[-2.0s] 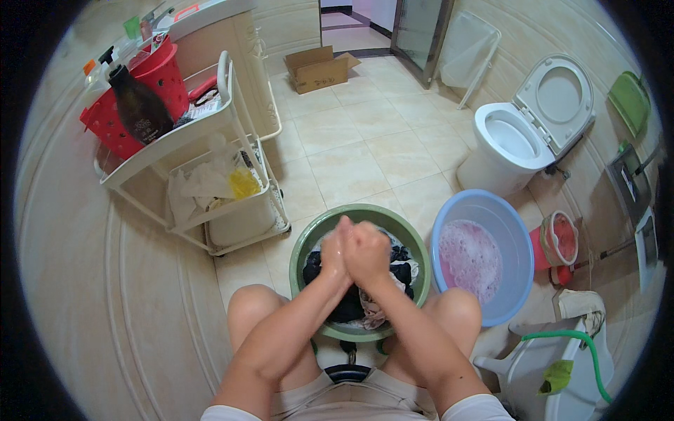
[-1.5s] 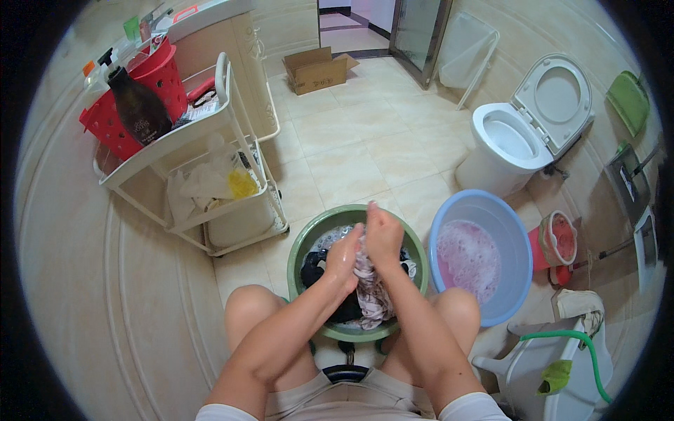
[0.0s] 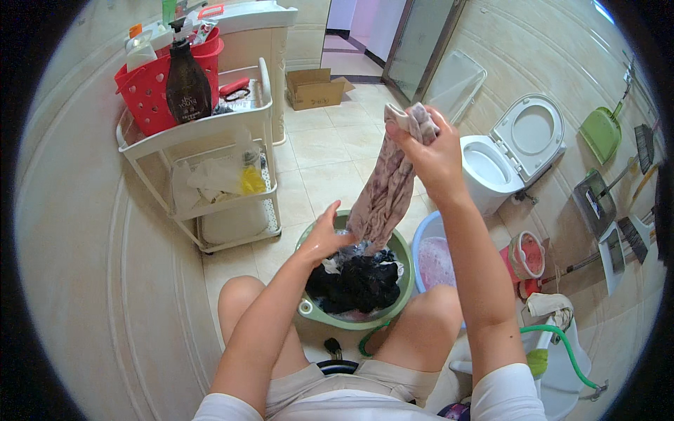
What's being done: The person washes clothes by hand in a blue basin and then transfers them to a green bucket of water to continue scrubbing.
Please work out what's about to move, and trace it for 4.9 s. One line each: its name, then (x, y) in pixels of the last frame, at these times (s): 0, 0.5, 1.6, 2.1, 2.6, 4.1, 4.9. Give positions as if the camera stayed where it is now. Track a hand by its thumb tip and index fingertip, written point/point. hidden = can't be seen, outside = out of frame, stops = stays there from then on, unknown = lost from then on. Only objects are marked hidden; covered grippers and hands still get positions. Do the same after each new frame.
pale pink patterned garment: (390, 181) (364, 241) (333, 258) (349, 252) (379, 221) (339, 252) (367, 227)
left hand: (353, 235)/(339, 204) (331, 229)/(330, 223) (343, 274)/(328, 276) (347, 255)/(338, 254) (333, 252)/(331, 236) (334, 269)/(332, 259) (341, 223)/(362, 254)
right hand: (397, 124)/(410, 119) (373, 211)/(382, 207) (350, 244)/(350, 244) (362, 247)/(362, 235) (385, 188)/(386, 179) (351, 256)/(351, 246) (374, 212)/(372, 213)

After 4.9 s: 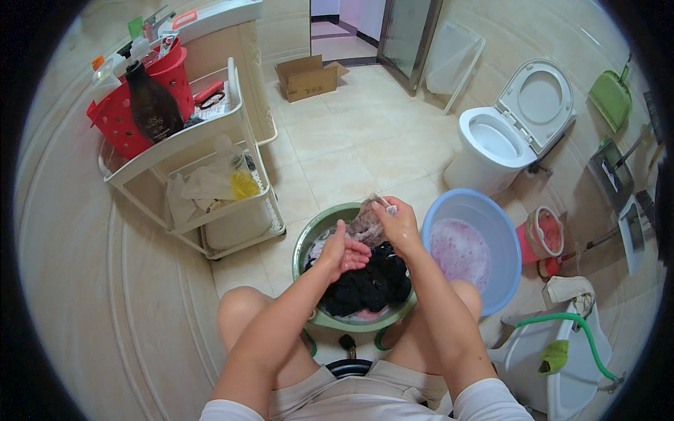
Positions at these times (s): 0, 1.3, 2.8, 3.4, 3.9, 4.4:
pale pink patterned garment: (368, 222) (339, 235) (340, 242) (349, 249) (358, 243) (329, 237)
left hand: (340, 219)/(367, 250) (327, 217)/(345, 217) (335, 232)/(347, 229) (352, 241)/(364, 235) (342, 228)/(363, 227) (333, 225)/(345, 224)
right hand: (372, 205)/(372, 206) (326, 251)/(330, 248) (339, 244)/(341, 246) (373, 218)/(368, 228) (384, 213)/(372, 218) (330, 257)/(335, 252)

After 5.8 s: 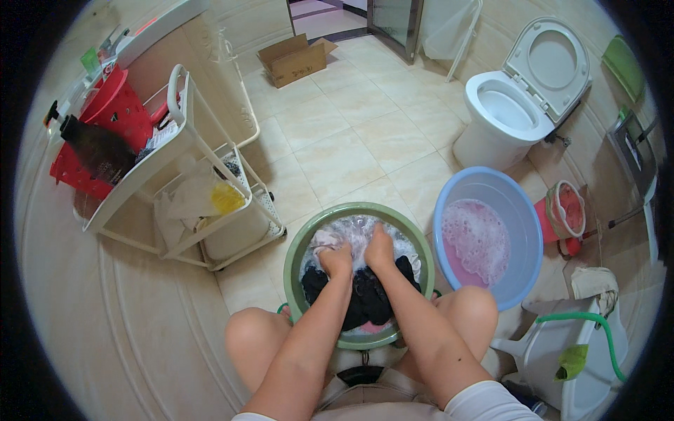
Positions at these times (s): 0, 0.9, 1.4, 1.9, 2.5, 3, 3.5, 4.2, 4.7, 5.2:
pale pink patterned garment: (345, 242) (353, 240) (362, 251) (325, 258) (348, 252) (349, 253) (353, 244) (330, 254) (341, 253) (344, 257)
left hand: (346, 242)/(336, 242) (323, 224)/(338, 224) (345, 234)/(352, 228) (318, 234)/(328, 232) (348, 243)/(362, 234) (349, 246)/(363, 236) (340, 239)/(357, 229) (312, 228)/(337, 229) (328, 236)/(342, 235) (326, 235)/(340, 234)
right hand: (370, 240)/(375, 231) (368, 215)/(369, 219) (375, 223)/(347, 237) (317, 284)/(321, 271) (366, 223)/(371, 228) (362, 227)/(368, 229) (376, 211)/(379, 209) (335, 290)/(323, 273) (350, 247)/(356, 241) (360, 237)/(363, 236)

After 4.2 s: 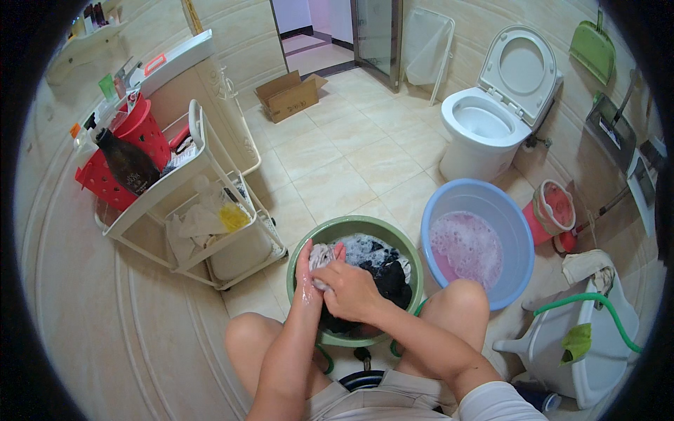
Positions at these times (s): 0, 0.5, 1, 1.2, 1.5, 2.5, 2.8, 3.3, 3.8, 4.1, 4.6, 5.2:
pale pink patterned garment: (323, 261) (334, 261) (336, 264) (346, 261) (344, 254) (346, 265) (368, 281) (382, 284) (370, 277) (351, 263) (355, 268) (364, 283)
left hand: (307, 241)/(330, 242) (322, 248)/(335, 247) (319, 245)/(332, 245) (331, 241)/(336, 238) (367, 269)/(354, 250) (316, 241)/(324, 233) (321, 248)/(333, 255) (348, 242)/(360, 247) (349, 235)/(363, 240) (299, 232)/(319, 232) (328, 237)/(337, 235) (343, 241)/(355, 244)
right hand: (328, 288)/(316, 273) (341, 253)/(346, 249) (349, 244)/(352, 245) (353, 246)/(346, 232) (340, 248)/(341, 238) (349, 234)/(352, 226) (308, 280)/(316, 280) (344, 244)/(349, 250) (364, 224)/(366, 240) (374, 214)/(363, 225) (369, 217)/(357, 224) (352, 232)/(354, 237)

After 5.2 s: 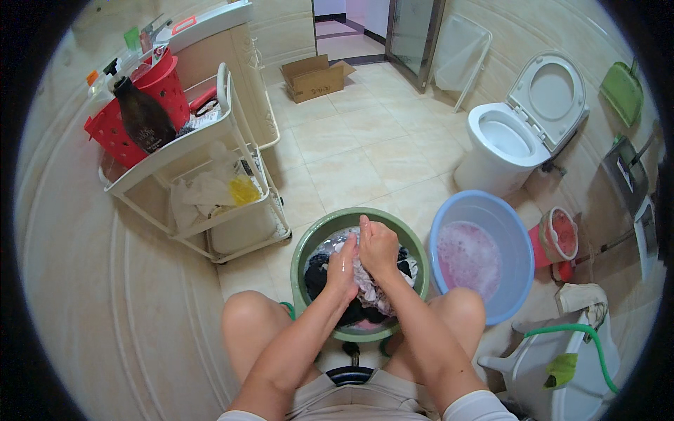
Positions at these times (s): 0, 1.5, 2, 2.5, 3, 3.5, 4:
pale pink patterned garment: (364, 278) (336, 243) (350, 274) (358, 272) (351, 255) stops
left hand: (350, 232)/(361, 237) (287, 213)/(294, 206) (337, 234)/(345, 242) (339, 234)/(351, 239) (333, 245)/(324, 237) (340, 247)/(322, 248) (333, 249)/(320, 244)
right hand: (361, 225)/(361, 230) (371, 257)/(363, 222) (341, 251)/(348, 249) (353, 234)/(360, 230) (359, 243)/(372, 233) (365, 246)/(373, 240) (362, 245)/(370, 240)

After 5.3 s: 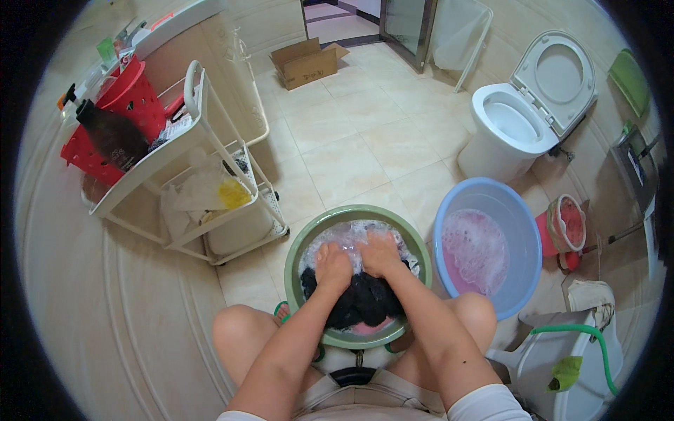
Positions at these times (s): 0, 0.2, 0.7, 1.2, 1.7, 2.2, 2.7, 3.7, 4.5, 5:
pale pink patterned garment: (354, 246) (358, 245) (352, 244) (347, 262) (335, 268) (351, 261) (354, 253) (350, 251) (368, 274) (367, 273)
left hand: (343, 259)/(341, 258) (346, 260)/(347, 257) (337, 244)/(344, 250) (305, 233)/(342, 228) (310, 230)/(321, 226) (333, 232)/(351, 234) (326, 230)/(347, 226) (325, 233)/(346, 233) (327, 236)/(336, 251) (318, 246)/(332, 248)
right hand: (369, 256)/(359, 243) (374, 258)/(363, 247) (364, 242)/(355, 232) (375, 283)/(365, 260) (335, 298)/(321, 279) (346, 252)/(356, 240) (365, 227)/(373, 226) (357, 246)/(358, 238) (316, 298)/(323, 286) (312, 286)/(324, 282)

